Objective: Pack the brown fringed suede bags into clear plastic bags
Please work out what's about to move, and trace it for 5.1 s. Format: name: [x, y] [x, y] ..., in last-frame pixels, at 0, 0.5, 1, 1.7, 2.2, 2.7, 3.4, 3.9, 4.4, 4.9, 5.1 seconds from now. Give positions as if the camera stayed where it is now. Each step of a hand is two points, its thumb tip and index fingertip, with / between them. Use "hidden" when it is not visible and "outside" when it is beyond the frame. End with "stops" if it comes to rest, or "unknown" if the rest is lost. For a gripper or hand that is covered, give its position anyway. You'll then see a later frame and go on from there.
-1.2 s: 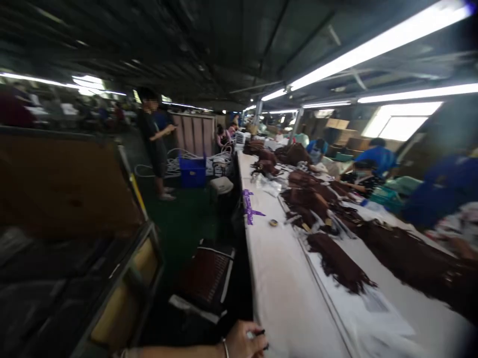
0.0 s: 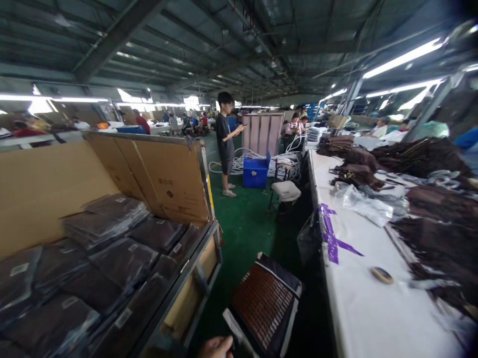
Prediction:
roll of clear tape: hidden hidden hidden [305, 341] outside hidden hidden hidden hidden hidden hidden

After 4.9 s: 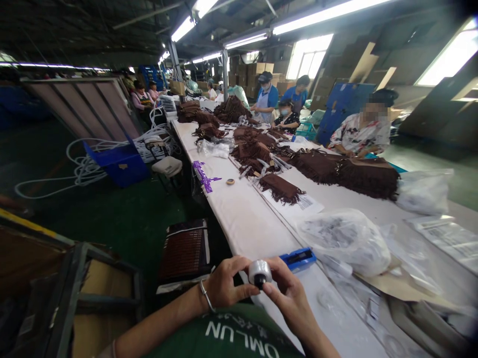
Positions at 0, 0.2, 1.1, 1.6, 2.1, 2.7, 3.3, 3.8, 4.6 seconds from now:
roll of clear tape: [260, 272] [259, 273] [259, 268] [259, 271] [236, 261] [221, 238] [253, 218] [286, 232] [299, 247]
black tape spool: [260, 280] [259, 281] hidden hidden hidden hidden hidden hidden [302, 252]
left hand: [257, 291]/[253, 278] [257, 292]/[252, 281] [255, 276]/[256, 264] [256, 281]/[257, 268] [235, 270]/[237, 257] [218, 247]/[219, 240] [250, 224]/[252, 219] [281, 235]/[284, 232] [284, 245]/[293, 242]
right hand: [264, 286]/[261, 270] [265, 284]/[261, 273] [260, 266]/[256, 256] [272, 259]/[258, 253] [244, 256]/[237, 248] [222, 236]/[221, 230] [264, 213]/[254, 212] [288, 232]/[286, 234] [298, 246]/[305, 249]

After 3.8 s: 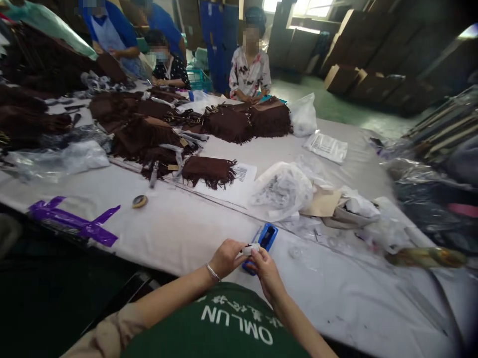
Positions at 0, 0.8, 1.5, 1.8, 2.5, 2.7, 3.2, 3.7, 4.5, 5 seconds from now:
roll of clear tape: [252, 249] [266, 240] [266, 241] [266, 241] [265, 241] [265, 240] [265, 255] [266, 238] stops
black tape spool: hidden [271, 243] hidden hidden hidden hidden [269, 257] hidden hidden hidden
left hand: [249, 258]/[249, 249] [252, 247]/[257, 236] [255, 251]/[263, 238] [255, 256]/[262, 241] [253, 256]/[259, 241] [251, 257]/[257, 243] [251, 254]/[258, 243] [265, 246]/[263, 243] [274, 230]/[276, 227] [272, 236]/[268, 226]
right hand: [255, 251]/[252, 246] [265, 242]/[270, 235] [265, 246]/[272, 237] [265, 247]/[270, 239] [269, 245]/[268, 246] [268, 251]/[267, 251] [273, 255]/[272, 255] [274, 240]/[272, 240] stops

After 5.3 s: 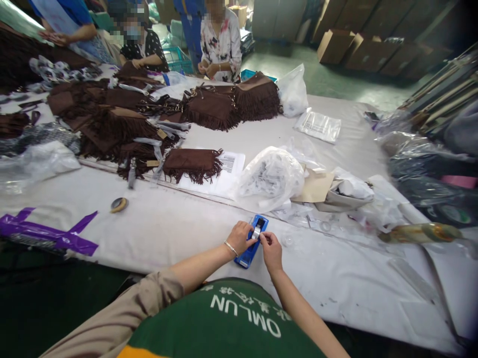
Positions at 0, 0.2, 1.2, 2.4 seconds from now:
left hand: [257, 241]/[253, 234] [254, 241]/[252, 237] [255, 242]/[259, 234] [247, 238]/[256, 232]
right hand: [263, 235]/[262, 235] [261, 237]/[260, 238] [260, 241]/[259, 242] [258, 247]/[257, 248]

